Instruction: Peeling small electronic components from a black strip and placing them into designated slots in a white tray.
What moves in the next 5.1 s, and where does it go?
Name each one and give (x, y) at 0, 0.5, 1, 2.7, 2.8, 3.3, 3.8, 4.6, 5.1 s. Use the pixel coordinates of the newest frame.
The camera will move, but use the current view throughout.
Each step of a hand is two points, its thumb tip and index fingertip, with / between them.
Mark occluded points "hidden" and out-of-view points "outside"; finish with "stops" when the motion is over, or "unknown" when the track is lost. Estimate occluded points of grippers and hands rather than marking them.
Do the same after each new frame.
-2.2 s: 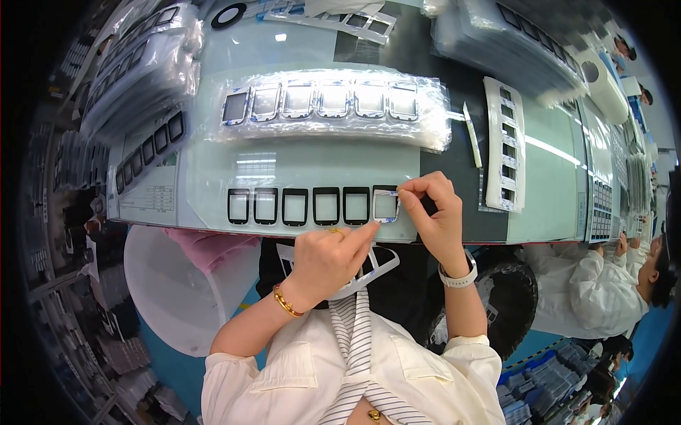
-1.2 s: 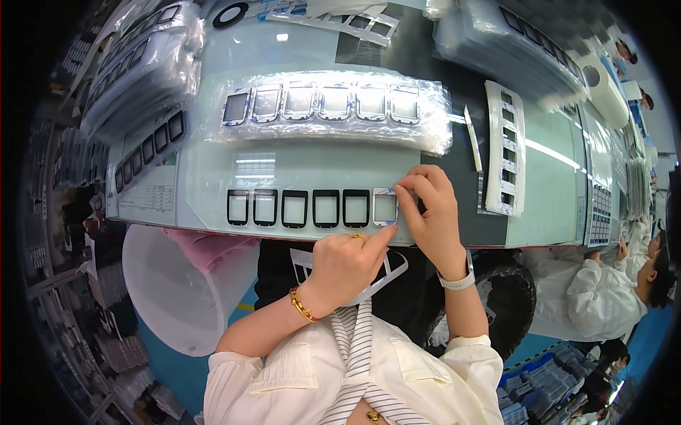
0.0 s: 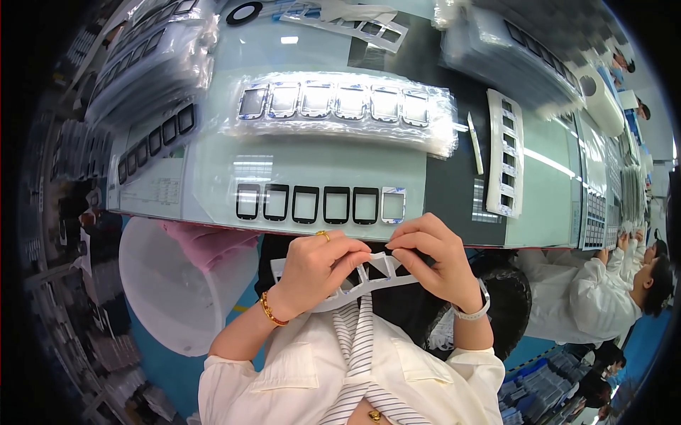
white backing strip with rectangular cutouts: (351, 283) (337, 279) (337, 275) (344, 275) (343, 275) (344, 276) (342, 276) (331, 284) (321, 282)
left hand: (364, 256)/(362, 249) (350, 245)/(346, 241) (356, 247)/(355, 235) (369, 243)/(372, 230) (368, 242)/(373, 229) (369, 244)/(372, 230) (371, 246)/(373, 228) (331, 259)/(332, 253) (317, 249)/(314, 248)
right hand: (398, 254)/(393, 248) (394, 204)/(394, 203) (383, 195)/(385, 194) (384, 197)/(387, 193) (385, 195)/(387, 191) (382, 194)/(383, 186) (398, 217)/(385, 204) (366, 258)/(361, 246) (363, 245)/(361, 242)

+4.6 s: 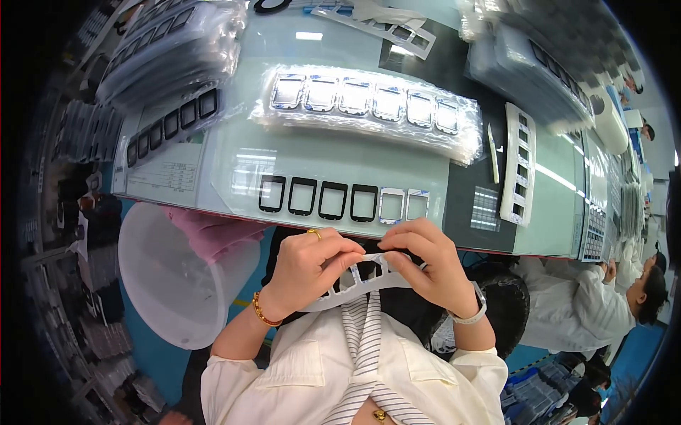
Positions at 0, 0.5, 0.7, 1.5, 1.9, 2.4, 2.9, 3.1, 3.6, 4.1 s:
white backing strip with rectangular cutouts: (353, 282) (341, 280) (342, 273) (342, 267) (342, 266) (341, 272) (343, 266) (344, 266) (345, 267) (346, 272)
white and blue adhesive frame: hidden (385, 252) (368, 205) stops
left hand: (355, 257)/(356, 251) (339, 246)/(336, 245) (348, 244)/(349, 235) (349, 235)/(353, 223) (347, 232)/(353, 222) (364, 239)/(371, 228) (348, 236)/(355, 223) (347, 235)/(354, 224) (350, 235)/(352, 226) (343, 260)/(341, 237)
right hand: (390, 258)/(386, 245) (391, 244)/(391, 241) (390, 193)/(391, 191) (385, 193)/(385, 191) (384, 194)/(386, 190) (385, 196)/(385, 191) (385, 190)/(384, 185) (383, 189)/(384, 182) (401, 207)/(385, 192) (376, 258)/(371, 246)

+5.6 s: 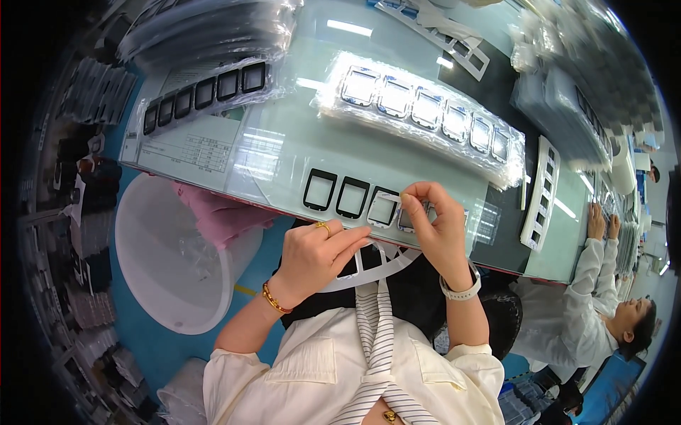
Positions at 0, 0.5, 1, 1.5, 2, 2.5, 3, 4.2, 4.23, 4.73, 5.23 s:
white backing strip with rectangular cutouts: (360, 270) (358, 268) (359, 273) (362, 274) (360, 275) (369, 274) (354, 272) (332, 259) stops
left hand: (362, 241)/(366, 229) (359, 237)/(368, 222) (374, 243)/(383, 232) (375, 241)/(384, 230) (376, 242)/(383, 230) (357, 259)/(360, 243) (346, 250)/(345, 244) (334, 237)/(339, 226) (335, 236)/(340, 224) (336, 235)/(342, 222) (331, 231)/(342, 214)
right hand: (406, 197)/(406, 195) (405, 198)/(406, 194) (404, 199)/(405, 195) (404, 194)/(406, 191) (404, 193)/(408, 176) (394, 259)/(391, 252) (373, 260)/(370, 248) (381, 189)/(381, 184) stops

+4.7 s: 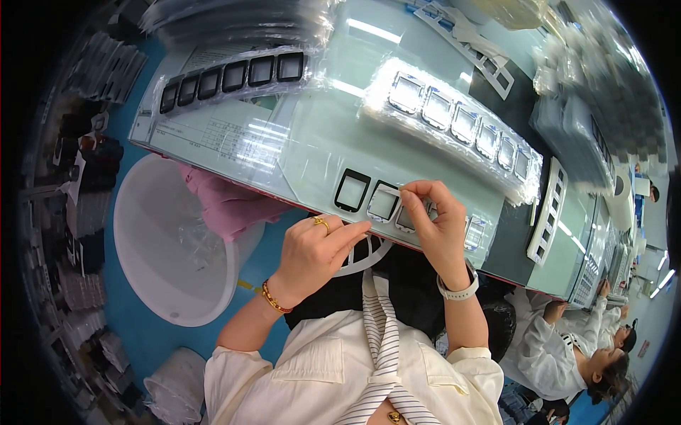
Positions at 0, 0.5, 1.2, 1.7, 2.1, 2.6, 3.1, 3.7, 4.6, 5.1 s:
white backing strip with rectangular cutouts: (353, 259) (357, 259) (368, 264) (369, 265) (370, 265) (370, 278) (373, 272) (335, 277) stops
left hand: (359, 236)/(368, 225) (355, 232)/(369, 216) (369, 242)/(384, 224) (368, 241)/(384, 224) (371, 238)/(383, 226) (373, 273)/(361, 223) (362, 258)/(366, 253) (345, 234)/(340, 228) (338, 229)/(346, 213) (337, 227)/(346, 211)
right hand: (406, 194)/(406, 190) (405, 196)/(406, 192) (403, 198)/(404, 192) (403, 197)/(404, 189) (414, 210)/(396, 187) (389, 267)/(382, 247) (388, 252)/(385, 243) (383, 181)/(383, 179) stops

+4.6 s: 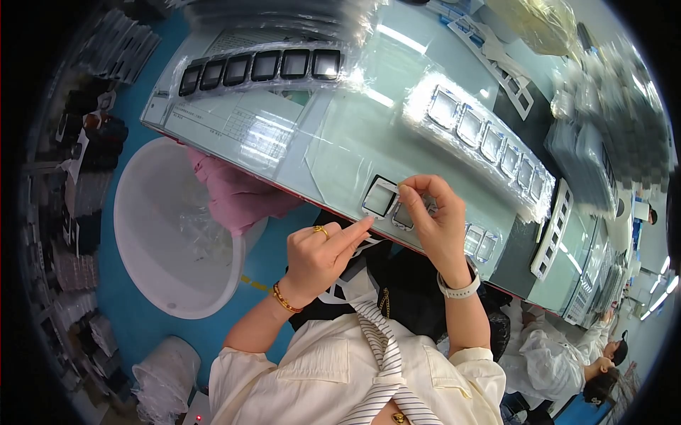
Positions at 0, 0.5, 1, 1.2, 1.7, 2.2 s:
right hand: (403, 189)/(405, 187) (403, 190)/(405, 188) (403, 190)/(404, 187) (402, 191)/(403, 187) (400, 189)/(403, 183) (417, 209)/(402, 190)

